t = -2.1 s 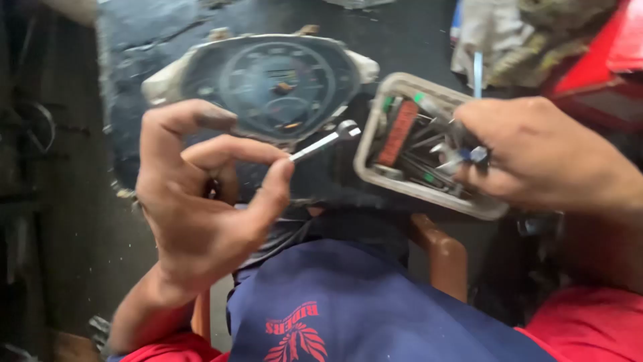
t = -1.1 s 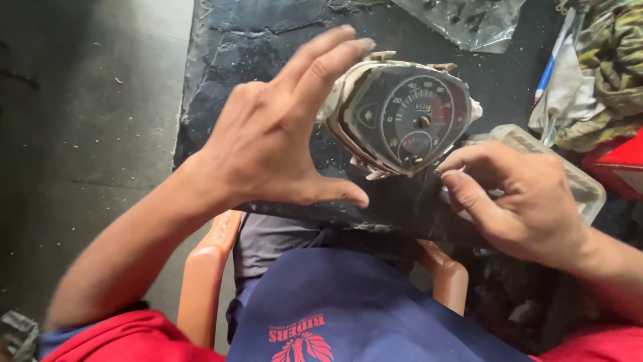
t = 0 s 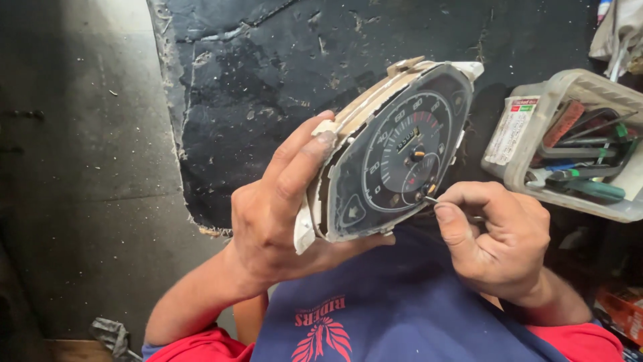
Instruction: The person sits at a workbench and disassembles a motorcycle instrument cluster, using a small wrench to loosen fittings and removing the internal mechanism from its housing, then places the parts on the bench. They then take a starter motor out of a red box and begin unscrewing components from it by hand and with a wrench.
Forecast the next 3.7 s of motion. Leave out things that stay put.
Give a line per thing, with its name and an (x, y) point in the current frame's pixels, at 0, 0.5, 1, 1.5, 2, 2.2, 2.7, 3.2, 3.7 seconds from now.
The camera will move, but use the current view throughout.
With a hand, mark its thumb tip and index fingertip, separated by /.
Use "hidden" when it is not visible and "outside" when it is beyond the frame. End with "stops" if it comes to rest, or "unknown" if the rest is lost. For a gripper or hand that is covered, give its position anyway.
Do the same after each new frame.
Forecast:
small steel wrench with green tape: (433, 200) (434, 199) (437, 197) (437, 198) (430, 184) (426, 176) (414, 152) (418, 116) hidden
cream plastic instrument cluster housing: (367, 146) (373, 144) (377, 140) (377, 143) (378, 161) (374, 186) (363, 211) (361, 221) (380, 213)
speedometer dial plate with mechanism: (402, 153) (401, 151) (406, 152) (405, 152) (405, 168) (404, 191) (406, 208) (420, 173) hidden
left hand: (390, 234)/(322, 130) (390, 229)/(320, 129) (384, 230)/(342, 138) (380, 227)/(344, 139) (383, 246)/(325, 157) (388, 280)/(310, 178) (386, 282)/(303, 191) (388, 291)/(283, 220) (379, 285)/(280, 212)
right hand: (441, 203)/(450, 200) (441, 203)/(450, 198) (443, 208)/(451, 192) (445, 212)/(447, 194) (538, 222)/(479, 181) (469, 217)/(450, 153) (447, 247)/(387, 188) (466, 239)/(386, 156) unknown

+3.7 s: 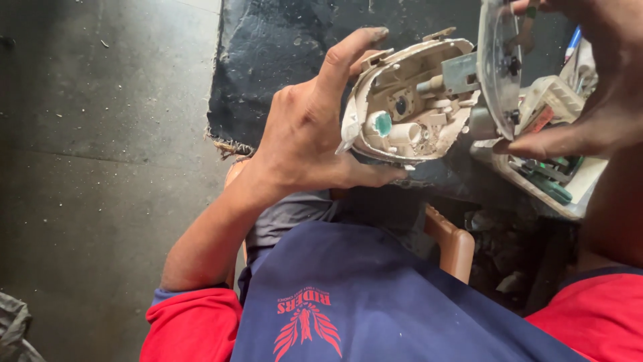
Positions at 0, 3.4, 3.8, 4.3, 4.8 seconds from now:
cream plastic instrument cluster housing: (410, 103) hidden outside outside outside
speedometer dial plate with mechanism: hidden outside outside outside (620, 83)
left hand: (398, 169)/(372, 27) (152, 53)/outside outside (307, 62)/outside (392, 159)/(332, 25)

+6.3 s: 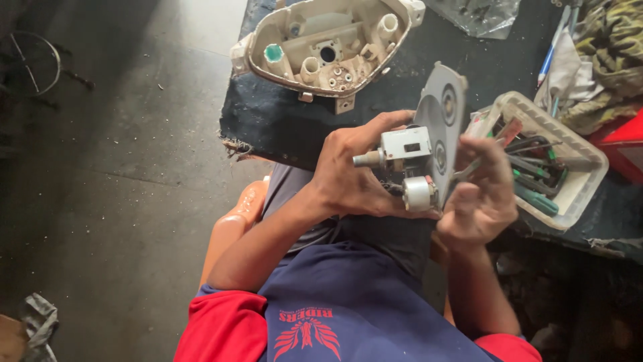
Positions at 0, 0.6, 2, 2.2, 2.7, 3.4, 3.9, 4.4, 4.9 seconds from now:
speedometer dial plate with mechanism: (432, 143) (448, 136) (431, 136) (430, 133) (435, 131) (438, 140) (427, 138) (420, 138) (426, 136)
left hand: (428, 216)/(416, 115) (416, 207)/(392, 117) (410, 166)/(382, 96) (408, 157)/(381, 93) (404, 142)/(389, 99) (404, 148)/(388, 104) (411, 173)/(384, 99) (409, 171)/(382, 92) (410, 172)/(392, 93)
right hand: (463, 192)/(482, 143) (453, 132)/(467, 142) (468, 143)/(464, 148) (463, 139)/(462, 148) (460, 136)/(460, 146) (473, 149)/(466, 156) (472, 151)/(460, 157) (468, 152)/(458, 165) (475, 143)/(454, 147)

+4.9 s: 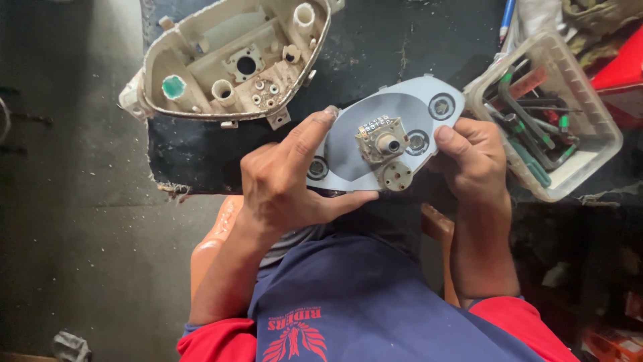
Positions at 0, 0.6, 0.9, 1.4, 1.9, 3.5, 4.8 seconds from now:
speedometer dial plate with mechanism: (387, 136) (381, 157) (357, 172) (351, 173) (353, 170) (349, 161) (354, 154)
small blue lens cap: hidden hidden hidden hidden hidden (456, 33) (470, 158)
left hand: (373, 185)/(326, 110) (362, 242)/(302, 95) (358, 250)/(331, 107) (365, 240)/(331, 114) (369, 237)/(350, 124) (359, 226)/(326, 117) (359, 224)/(334, 119)
right hand: (448, 127)/(428, 132) (454, 154)/(423, 145) (433, 163)/(404, 158) (494, 175)/(489, 163) outside (477, 58)/(480, 44) (471, 156)/(475, 149)

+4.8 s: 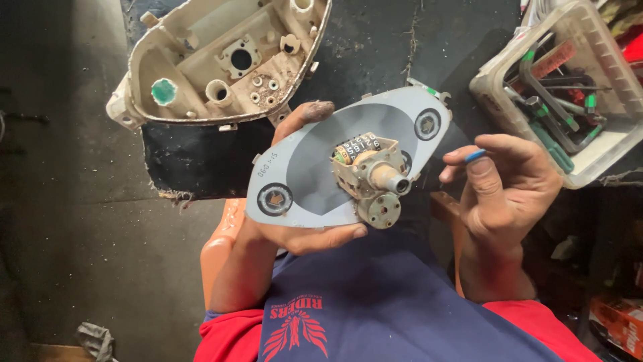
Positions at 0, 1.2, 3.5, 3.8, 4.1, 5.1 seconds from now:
speedometer dial plate with mechanism: (350, 161) (349, 164) (353, 185) (365, 176) (361, 171) (349, 167)
small blue lens cap: (475, 156) (439, 169) hidden hidden hidden hidden
small green lens cap: hidden hidden (538, 22) (587, 154) (508, 154) (463, 145)
left hand: (357, 234)/(326, 123) (356, 236)/(323, 123) (362, 252)/(343, 144) (369, 239)/(360, 149) (372, 237)/(357, 148) (364, 234)/(323, 123)
right hand: (477, 155)/(480, 145) (431, 172)/(455, 161) (532, 28)/(522, 26) (593, 131)/(584, 153) (540, 157)/(519, 169) (473, 148)/(469, 136)

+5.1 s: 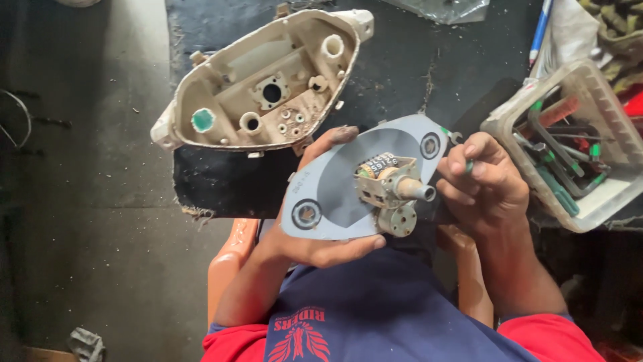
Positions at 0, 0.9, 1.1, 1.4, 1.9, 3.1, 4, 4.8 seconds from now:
speedometer dial plate with mechanism: (366, 179) (372, 196) (374, 195) (388, 204) (389, 209) (365, 184) (369, 187) (370, 187)
small green lens cap: (469, 167) (538, 120) (497, 114) (525, 98) hidden (455, 148) (460, 151) (444, 155)
left hand: (375, 243)/(344, 137) (381, 258)/(377, 177) (383, 259)/(379, 174) (393, 265)/(384, 173) (400, 271)/(377, 161) (381, 252)/(351, 138) (383, 257)/(360, 153) (379, 259)/(347, 146)
right hand: (477, 171)/(475, 159) (550, 122)/(565, 117) (514, 116)/(527, 110) (528, 106)/(525, 107) unknown

